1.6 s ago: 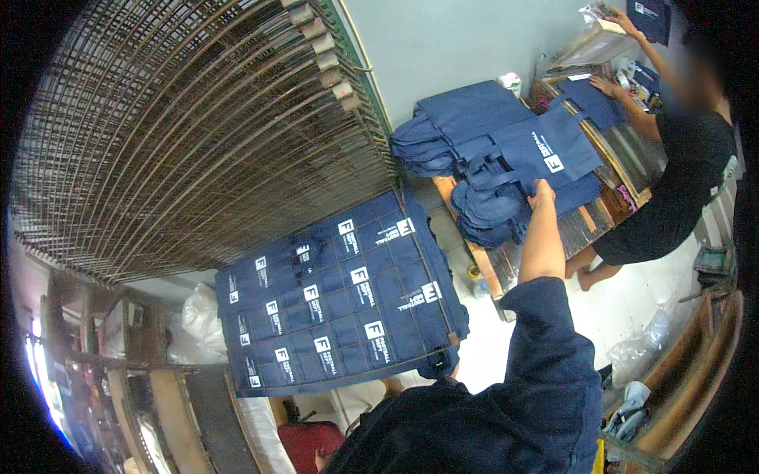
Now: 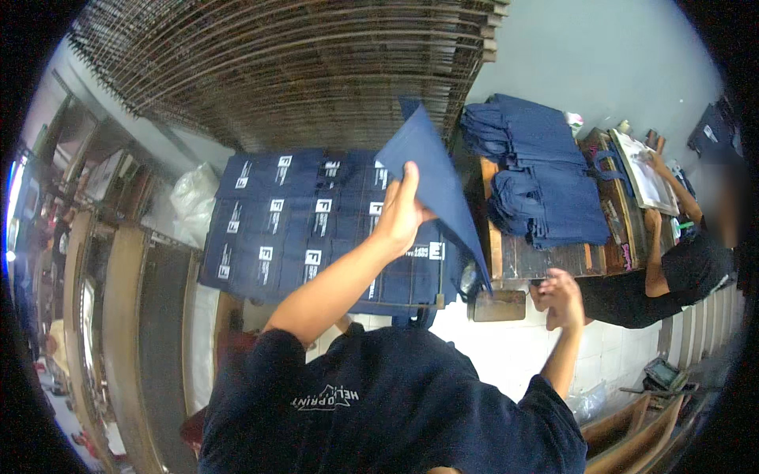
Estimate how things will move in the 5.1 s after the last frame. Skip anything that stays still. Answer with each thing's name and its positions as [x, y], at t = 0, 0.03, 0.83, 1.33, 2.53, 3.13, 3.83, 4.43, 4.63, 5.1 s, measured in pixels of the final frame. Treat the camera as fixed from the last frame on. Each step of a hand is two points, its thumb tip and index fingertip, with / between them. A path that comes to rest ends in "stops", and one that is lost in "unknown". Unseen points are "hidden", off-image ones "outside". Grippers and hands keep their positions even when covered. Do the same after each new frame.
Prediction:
navy tote bag with white logo: [429, 178] [430, 177] [339, 248] [315, 168] [328, 166] stops
navy tote bag with white logo: hidden hidden hidden hidden hidden [568, 195] [580, 190] [450, 227] [422, 215] [429, 226]
left hand: [407, 163]/[432, 167] [409, 159]/[433, 165] [303, 256]/[297, 245] [286, 196]/[284, 189] [293, 200]/[278, 195] [306, 278]/[299, 267] [279, 292]/[275, 285] [382, 233]/[431, 244] [357, 218]/[381, 215] [341, 204]/[364, 200]
right hand: [564, 271]/[555, 266] [548, 278]/[537, 274] [424, 251]/[426, 239] [397, 163]/[397, 163] [403, 191]/[418, 193] [555, 236]/[569, 235] [590, 216]/[595, 204] [511, 167]/[507, 160] [496, 171]/[492, 165] [510, 184]/[508, 167]

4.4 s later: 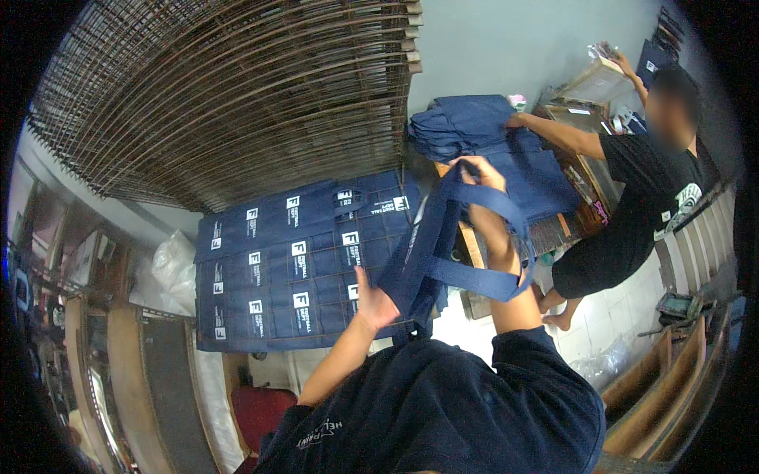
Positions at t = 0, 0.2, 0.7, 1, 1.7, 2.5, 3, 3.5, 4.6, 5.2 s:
navy tote bag with white logo: [417, 243] [389, 239] [397, 248] [369, 249] [352, 285] [344, 210] [344, 206] stops
left hand: [356, 265]/[406, 264] [330, 257]/[352, 248] [311, 248]/[333, 239] [310, 251]/[322, 242] [310, 315]/[306, 310] [314, 239]/[306, 230] stops
right hand: [458, 171]/[453, 166] [445, 179]/[440, 174] [460, 188]/[454, 172] [465, 304]/[424, 286] [426, 290]/[427, 275] [400, 212]/[404, 208] [400, 211]/[405, 207] [399, 212]/[414, 200] [400, 204]/[425, 199] [408, 219]/[432, 215]

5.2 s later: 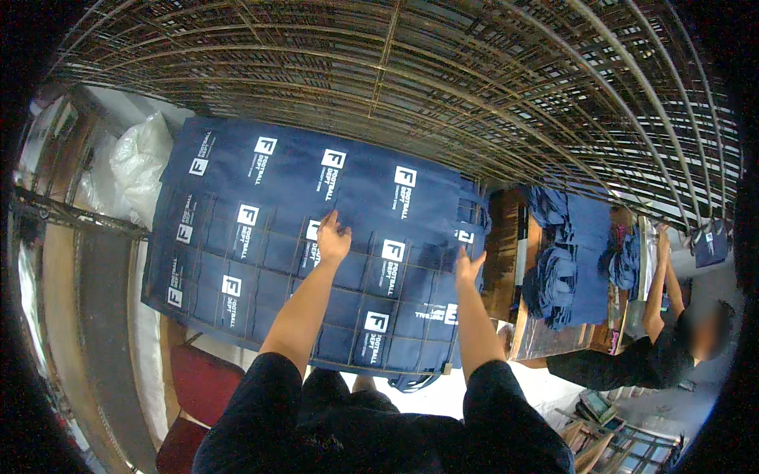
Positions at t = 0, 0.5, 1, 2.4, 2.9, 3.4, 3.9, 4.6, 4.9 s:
navy tote bag with white logo: hidden hidden hidden [591, 262] [552, 356] [376, 364] [198, 325] [183, 221] [184, 219]
left hand: [345, 229]/[333, 211] [342, 239]/[326, 218] [317, 361]/[315, 352] [315, 395]/[305, 381] [535, 359]/[526, 339] [360, 389]/[342, 362] [164, 314]/[161, 297] [168, 254]/[160, 249] [173, 255]/[161, 250]
right hand: [458, 246]/[480, 251] [452, 369]/[464, 355] [449, 421]/[455, 410] [580, 281]/[580, 279] [542, 355]/[535, 349] [469, 374]/[445, 368] [291, 339]/[287, 308] [231, 267]/[241, 247] [234, 267]/[245, 243]

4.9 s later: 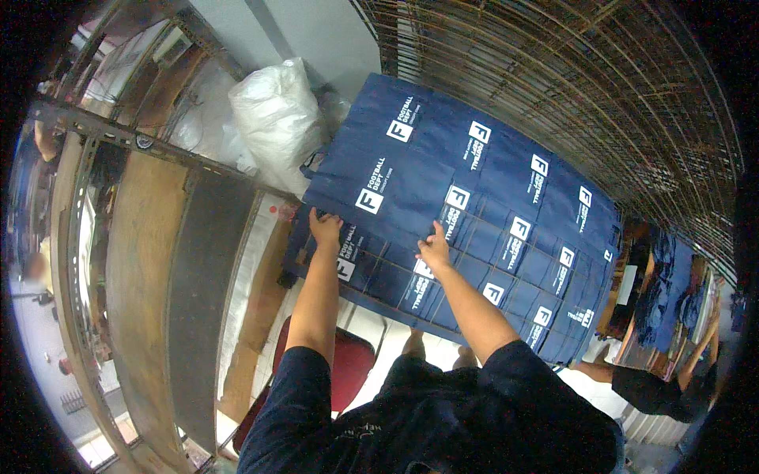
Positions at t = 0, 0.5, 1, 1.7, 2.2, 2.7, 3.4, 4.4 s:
navy tote bag with white logo: hidden hidden hidden hidden [676, 309] [676, 309] [674, 306] [585, 375]
left hand: [336, 216]/[315, 207] [336, 216]/[314, 207] [335, 215]/[312, 206] [340, 227]/[317, 218] [444, 329]/[435, 310] [482, 325]/[468, 303] [494, 371]/[480, 354] [468, 350]/[469, 360]
right hand: [420, 243]/[435, 221] [421, 243]/[435, 222] [419, 242]/[432, 222] [450, 255]/[459, 241] [590, 342]/[595, 340] [637, 345]/[635, 346] [659, 330]/[656, 330] [637, 387]/[646, 352]

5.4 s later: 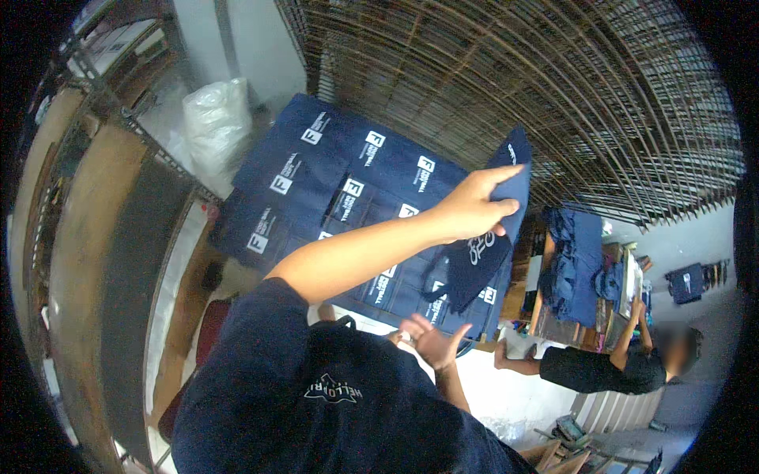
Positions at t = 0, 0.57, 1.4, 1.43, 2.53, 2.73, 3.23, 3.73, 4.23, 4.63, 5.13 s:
navy tote bag with white logo: [489, 225] [373, 211] [344, 199] stops
navy tote bag with white logo: hidden hidden [588, 275] [588, 275] [588, 275] [588, 275] [588, 275] [581, 277] [609, 301] [599, 342] [502, 292]
left hand: [512, 206]/[519, 170] [326, 203]/[329, 178] [293, 215]/[285, 208] [293, 215]/[285, 208] [288, 212]/[277, 202] [287, 221]/[273, 209] [247, 290]/[238, 285] [213, 342]/[203, 340] [392, 316]/[382, 305] [550, 293]/[559, 313] [489, 260]/[484, 254]
right hand: [471, 321]/[417, 316] [451, 238]/[449, 229] [427, 243]/[432, 242] [426, 243]/[432, 242] [421, 241]/[433, 247] [434, 259]/[447, 262] [553, 319]/[552, 322] [555, 304]/[553, 308] [626, 301]/[629, 290] [637, 351]/[635, 326] [524, 352]/[523, 339]

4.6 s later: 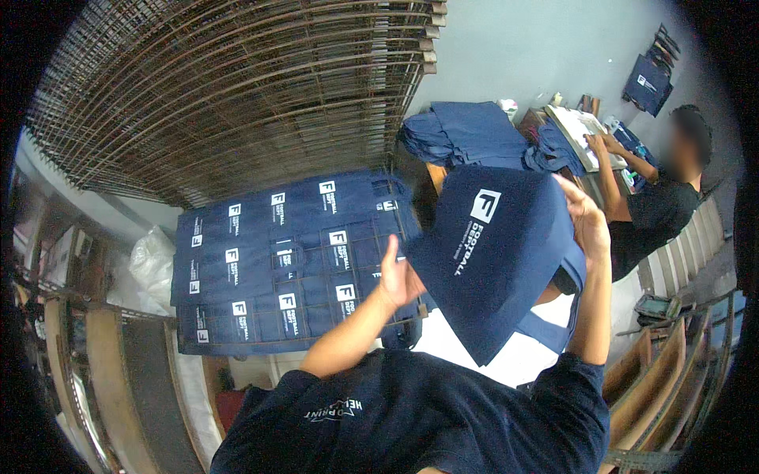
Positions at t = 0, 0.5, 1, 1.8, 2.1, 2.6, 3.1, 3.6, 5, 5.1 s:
navy tote bag with white logo: [492, 243] [328, 270] [256, 259] [269, 258] [271, 257] [270, 256] [270, 257] [280, 257] stops
navy tote bag with white logo: hidden hidden hidden [504, 175] [504, 175] [504, 175] [504, 175] [504, 175] [505, 245] [506, 241]
left hand: [391, 233]/[440, 241] [293, 253]/[303, 247] [241, 291]/[242, 289] [266, 299]/[257, 301] [265, 301]/[257, 302] [262, 300]/[254, 302] [259, 301]/[249, 303] [273, 339]/[267, 337] [409, 231]/[443, 240] [418, 239]/[431, 239]
right hand: [575, 207]/[548, 177] [456, 303]/[453, 289] [382, 223]/[375, 216] [367, 229]/[368, 222] [367, 231]/[369, 224] [368, 232]/[366, 224] [366, 238]/[366, 226] [479, 254]/[482, 251] [595, 183]/[580, 167] [599, 190]/[581, 171]

